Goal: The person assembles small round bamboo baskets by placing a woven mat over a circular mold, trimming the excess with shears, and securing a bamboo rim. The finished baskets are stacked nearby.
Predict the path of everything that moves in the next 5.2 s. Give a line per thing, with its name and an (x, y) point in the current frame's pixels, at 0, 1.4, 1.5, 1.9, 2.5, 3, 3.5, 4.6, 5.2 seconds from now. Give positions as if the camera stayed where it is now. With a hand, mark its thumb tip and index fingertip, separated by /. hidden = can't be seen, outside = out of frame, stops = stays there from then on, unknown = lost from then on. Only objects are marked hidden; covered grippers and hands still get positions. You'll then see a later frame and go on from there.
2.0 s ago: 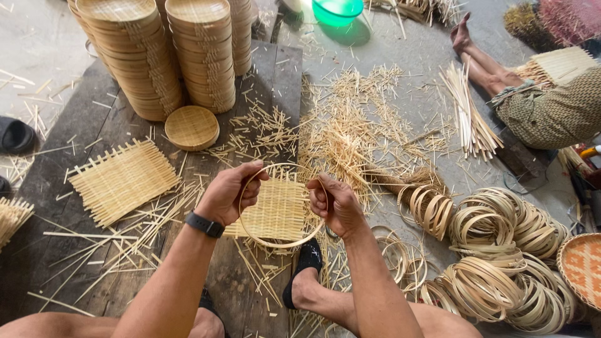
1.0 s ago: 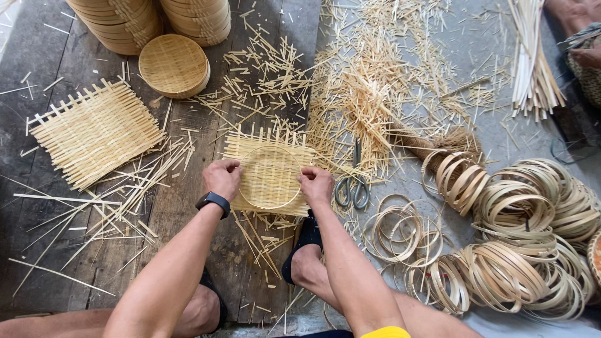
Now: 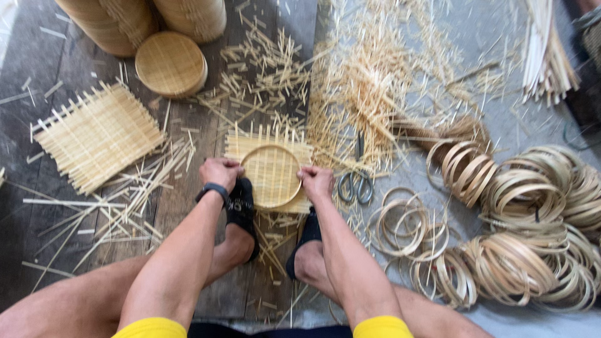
thin bamboo ring: (270, 176) (283, 178) (281, 180) (282, 179) (284, 184) (279, 197) (292, 172) (283, 193) (290, 195)
woven bamboo mat: (269, 173) (286, 171) (284, 174) (285, 172) (285, 179) (279, 195) (294, 172) (279, 177) (287, 177)
metal shears: (357, 176) (357, 176) (357, 176) (357, 176) (357, 176) (357, 176) (357, 176) (371, 212) (334, 200)
left hand: (242, 170)/(237, 164) (274, 155)/(275, 152) (274, 157)/(275, 154) (273, 156)/(274, 153) (280, 159)/(281, 157) (278, 157)/(276, 163) (286, 179)/(285, 164) (297, 215)/(300, 174) (301, 218)/(284, 174)
right hand: (300, 175)/(304, 170) (259, 215)/(268, 171) (259, 210)/(267, 170) (258, 212)/(266, 170) (264, 212)/(267, 177) (286, 157)/(287, 175) (394, 164)/(405, 174) (357, 214)/(361, 224) (348, 204)/(354, 207)

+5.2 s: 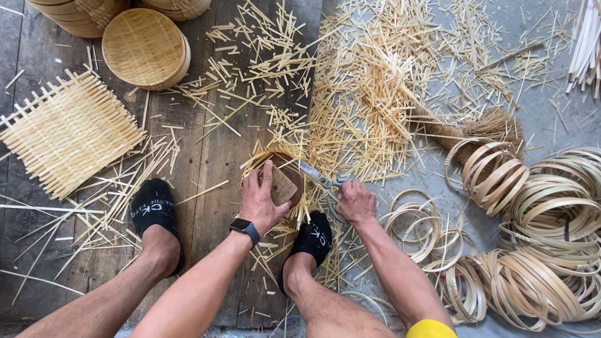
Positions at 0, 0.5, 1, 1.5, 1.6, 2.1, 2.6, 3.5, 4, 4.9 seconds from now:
thin bamboo ring: (276, 182) (275, 187) (276, 177) (275, 190) (271, 188) (264, 179) (259, 169) (253, 161) (254, 162) (261, 169)
round wooden mold: (278, 183) (277, 189) (279, 179) (277, 190) (273, 188) (266, 179) (262, 170) (256, 161) (258, 162) (264, 171)
metal shears: (326, 183) (325, 182) (320, 171) (319, 174) (320, 177) (317, 171) (309, 162) (308, 155) (308, 158) (306, 162)
left hand: (288, 206)/(269, 159) (273, 213)/(283, 163) (281, 201)/(275, 157) (263, 211)/(289, 171) (269, 210)/(284, 171) (284, 197)/(272, 158) (275, 191)/(260, 144) (269, 187)/(267, 139) (271, 180)/(260, 134) (271, 193)/(279, 153)
right hand: (342, 188)/(347, 190) (333, 188)/(347, 185) (331, 184)/(345, 177) (333, 183)/(341, 173) (336, 179)/(341, 177) (324, 189)/(341, 171) (323, 174)/(328, 166) (325, 160)/(328, 158) (310, 163)/(321, 151) (311, 167)/(321, 160)

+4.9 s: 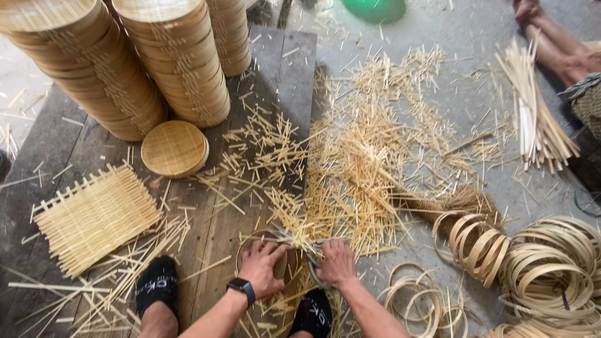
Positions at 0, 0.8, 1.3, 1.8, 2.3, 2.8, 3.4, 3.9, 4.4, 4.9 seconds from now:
thin bamboo ring: (269, 259) (279, 267) (275, 256) (274, 255) (273, 242) (281, 238) (281, 242) (269, 244) (248, 247) (246, 230)
woven bamboo mat: hidden hidden hidden hidden hidden hidden hidden hidden (248, 247) (246, 230)
round wooden mold: (271, 261) (280, 270) (275, 256) (274, 255) (273, 242) (289, 243) (287, 245) (281, 250) (352, 257) (349, 259)
metal shears: (310, 252) (360, 239) stops
left hand: (278, 284)/(285, 244) (280, 236)/(278, 233) (259, 229)/(253, 222) (252, 242)/(246, 240) (260, 263)/(261, 264) (282, 243)/(273, 226) (281, 232)/(278, 219) (261, 226)/(264, 227) (243, 230)/(230, 223) (260, 263)/(260, 246)
right hand: (316, 260)/(324, 252) (300, 258)/(303, 251) (298, 253)/(301, 250) (300, 252)/(298, 253) (293, 259)/(293, 262) (283, 259)/(296, 241) (273, 264)/(300, 246) (282, 265)/(290, 247) (340, 272)/(364, 249) (338, 274)/(361, 250)

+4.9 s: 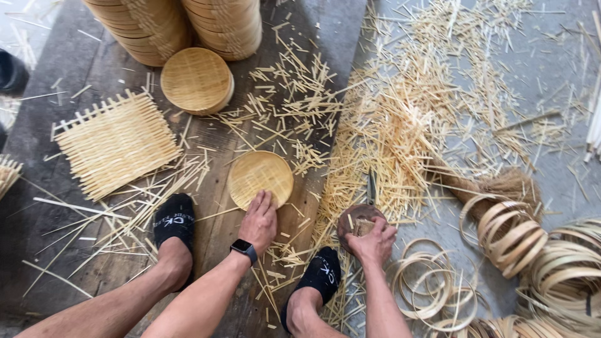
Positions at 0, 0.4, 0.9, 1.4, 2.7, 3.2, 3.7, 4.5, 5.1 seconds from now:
thin bamboo ring: (260, 181) (207, 82) (188, 69) stops
woven bamboo mat: (260, 181) (207, 82) (188, 69) stops
round wooden mold: (362, 226) (358, 225) (359, 223) (318, 211) (270, 206) hidden hidden hidden hidden
woven bamboo mat: (116, 144) (116, 144) (116, 144) (116, 144) hidden (268, 205) (266, 212) (258, 204) (267, 190)
left hand: (270, 216)/(272, 199) (204, 122)/(217, 116) (192, 107)/(201, 96) (281, 190)/(280, 183) (201, 175)/(205, 158) (255, 223)/(245, 200) (241, 208)/(235, 202) (240, 202)/(214, 182) (301, 218)/(302, 202)
right hand: (348, 239)/(376, 219) (347, 238)/(376, 217) (347, 239)/(375, 217) (343, 217)/(330, 202) (318, 228)/(307, 230) (300, 214)/(306, 213) (300, 220)/(305, 215) (403, 268)/(419, 273) (402, 283)/(404, 284)

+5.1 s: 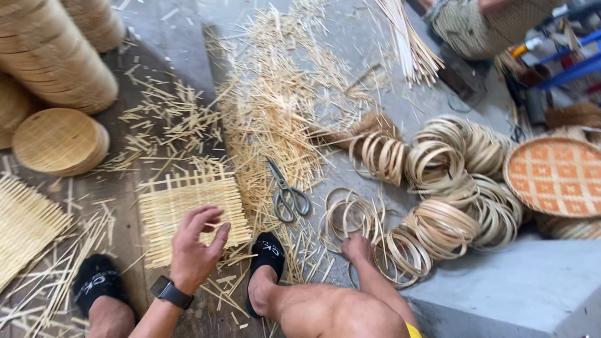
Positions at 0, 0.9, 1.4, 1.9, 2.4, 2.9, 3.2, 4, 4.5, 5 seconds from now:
thin bamboo ring: hidden (228, 277) (229, 274) (190, 229) (186, 218) (197, 218) (196, 214) (211, 213) (210, 213) (213, 222)
left hand: (226, 225)/(220, 211) (180, 206)/(198, 235) (142, 198)/(171, 241) (127, 197)/(135, 211) (119, 197)/(126, 215) (140, 205)/(146, 228) (141, 202)/(150, 221) (178, 218)/(173, 214) (203, 226)/(160, 221) (193, 225)/(167, 200)
right hand: (346, 236)/(348, 236) (192, 248)/(190, 231) (179, 238)/(177, 230) (232, 176)/(228, 199) (237, 174)/(233, 201) (240, 175)/(237, 200) (238, 175)/(236, 192) (241, 202)/(241, 197) (240, 200)/(244, 192) (215, 215)/(217, 183)

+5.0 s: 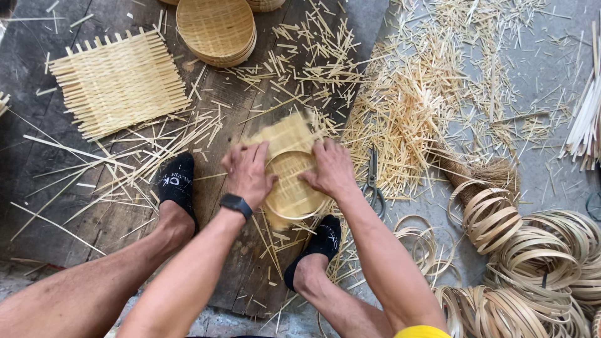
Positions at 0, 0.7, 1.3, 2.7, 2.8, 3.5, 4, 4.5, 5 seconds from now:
thin bamboo ring: (293, 185) (284, 192) (285, 192) (298, 188) (293, 177) (294, 170) (295, 170) (292, 165) (291, 166)
left hand: (273, 175)/(268, 141) (268, 172)/(275, 130) (273, 179)/(272, 136) (270, 167)/(257, 159) (263, 158)/(258, 156) (267, 158)/(257, 155) (267, 154)/(262, 152) (261, 156)/(261, 147) (260, 160)/(256, 150)
right hand: (299, 180)/(315, 150) (298, 188)/(306, 125) (297, 188)/(304, 135) (332, 179)/(335, 177) (325, 175)/(330, 175) (320, 180)/(327, 175) (326, 177)/(331, 167) (324, 169)/(327, 163) (321, 167)/(325, 163)

